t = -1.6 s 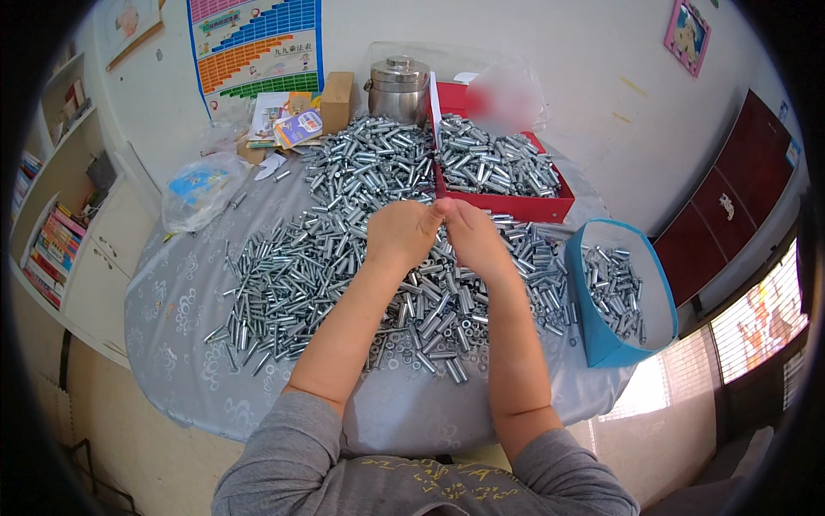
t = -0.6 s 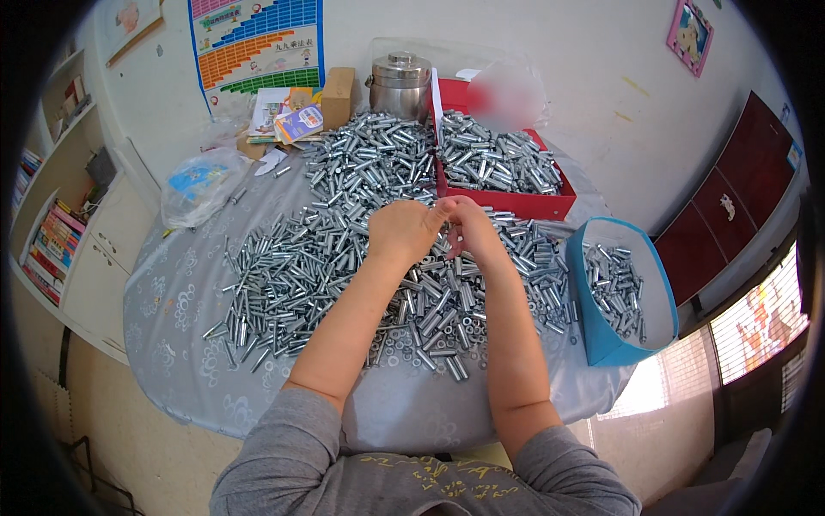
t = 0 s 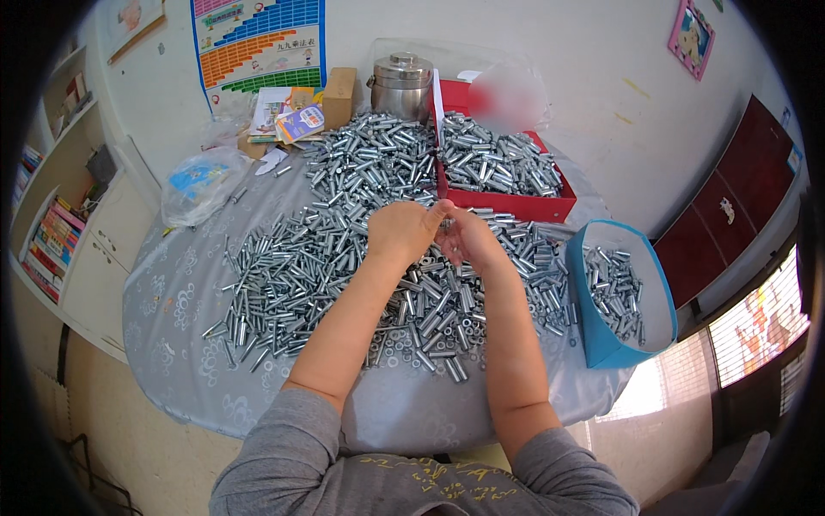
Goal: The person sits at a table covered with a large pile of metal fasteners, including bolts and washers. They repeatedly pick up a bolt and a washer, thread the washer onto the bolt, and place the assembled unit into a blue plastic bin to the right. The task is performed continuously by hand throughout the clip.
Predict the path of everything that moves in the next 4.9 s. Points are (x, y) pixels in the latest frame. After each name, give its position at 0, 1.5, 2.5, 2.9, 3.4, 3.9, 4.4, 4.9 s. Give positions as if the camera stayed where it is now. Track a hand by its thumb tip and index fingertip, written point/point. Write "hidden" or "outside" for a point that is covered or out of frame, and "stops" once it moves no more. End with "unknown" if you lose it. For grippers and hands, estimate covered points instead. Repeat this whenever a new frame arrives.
silver expansion bolt: hidden hidden hidden hidden (473, 166) (443, 189) (439, 206) (437, 207)
left hand: (449, 201)/(416, 235) (435, 195)/(401, 211) (437, 190)/(413, 212) (440, 190)/(417, 213) (419, 177)/(438, 168) (415, 171)/(412, 162) (432, 183)/(419, 168) (436, 184)/(417, 160)
right hand: (444, 214)/(434, 220) (458, 217)/(460, 228) (588, 254)/(599, 252) (588, 245)/(593, 246) (472, 177)/(461, 186) (427, 182)/(417, 191) (443, 198)/(431, 183) (445, 197)/(430, 185)

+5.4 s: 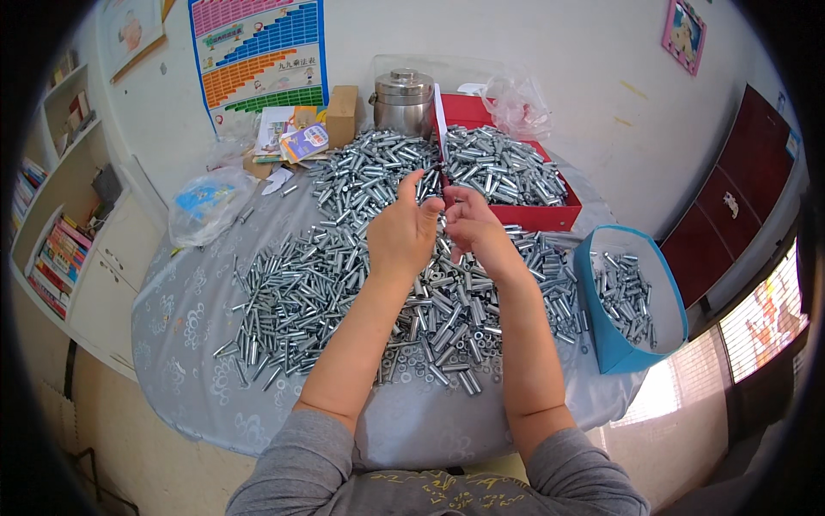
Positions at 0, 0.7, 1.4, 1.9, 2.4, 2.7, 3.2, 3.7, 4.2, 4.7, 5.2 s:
silver expansion bolt: hidden hidden hidden hidden hidden hidden hidden hidden hidden (475, 205) (455, 210)
left hand: (443, 198)/(417, 174) (438, 196)/(415, 176) (435, 194)/(414, 179) (437, 194)/(413, 182) (432, 193)/(410, 181) (437, 193)/(418, 180) (436, 217)/(396, 218) (452, 207)/(430, 210) (437, 203)/(422, 208) (436, 196)/(447, 178) (458, 210)/(420, 163)
right hand: (450, 209)/(438, 199) (445, 215)/(439, 201) (447, 214)/(431, 209) (449, 213)/(451, 213) (462, 208)/(467, 222) (432, 229)/(429, 224) (483, 237)/(486, 221) (602, 261)/(602, 258) (606, 257)/(611, 256) (484, 195)/(481, 190) (451, 197)/(443, 205)

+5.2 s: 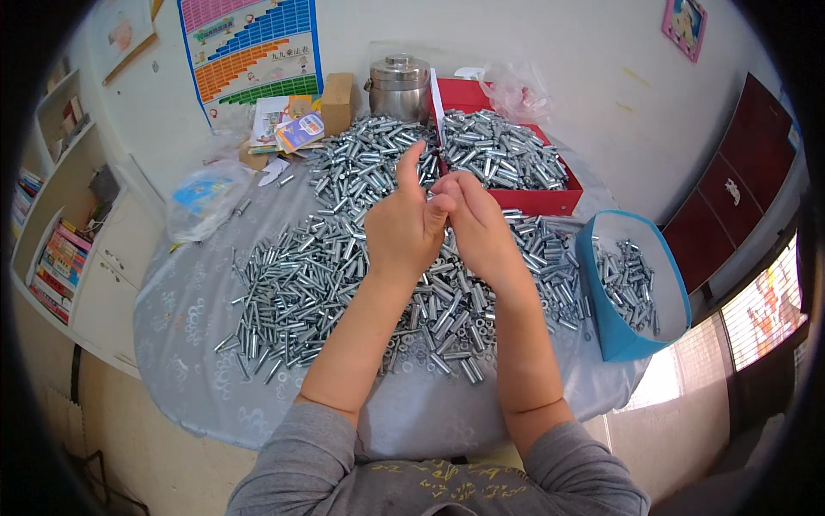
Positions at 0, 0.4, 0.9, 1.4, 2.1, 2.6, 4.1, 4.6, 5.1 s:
silver expansion bolt: (453, 196) (435, 200) (427, 202) (437, 206) (441, 205) (439, 207) (439, 211) stops
left hand: (456, 196)/(416, 149) (426, 180)/(410, 148) (398, 167)/(415, 160) (419, 173)/(416, 158) (409, 169)/(428, 179) (425, 174)/(424, 182) (431, 180)/(419, 181) stops
right hand: (449, 183)/(441, 191) (443, 181)/(445, 190) (444, 187)/(444, 209) (457, 191)/(458, 207) (456, 199)/(451, 196) (446, 194)/(434, 195) (446, 205)/(434, 203) (440, 203)/(438, 225) (436, 220)/(432, 215)

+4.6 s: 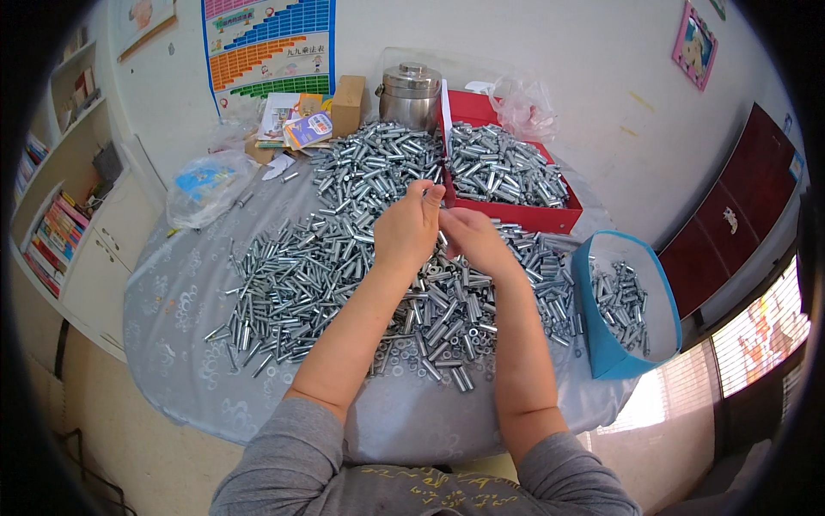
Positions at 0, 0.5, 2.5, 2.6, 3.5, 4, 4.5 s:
silver expansion bolt: hidden hidden (527, 218) (500, 216) hidden hidden hidden
left hand: (442, 190)/(425, 188) (441, 189)/(424, 182) (463, 204)/(464, 195) (454, 201)/(461, 190) (474, 234)/(415, 162) (445, 214)/(407, 160) (438, 193)/(416, 173)
right hand: (443, 211)/(439, 233) (437, 227)/(434, 222) (539, 229)/(533, 219) (505, 232)/(499, 224) (452, 205)/(463, 228) (450, 214)/(450, 228) (451, 220)/(458, 221)

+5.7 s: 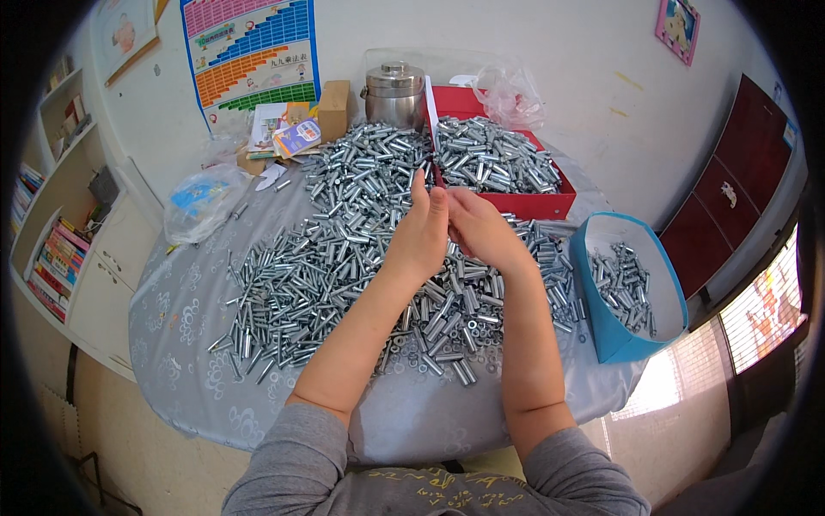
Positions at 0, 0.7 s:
right hand: (446, 203)/(436, 194) (451, 215)/(444, 211)

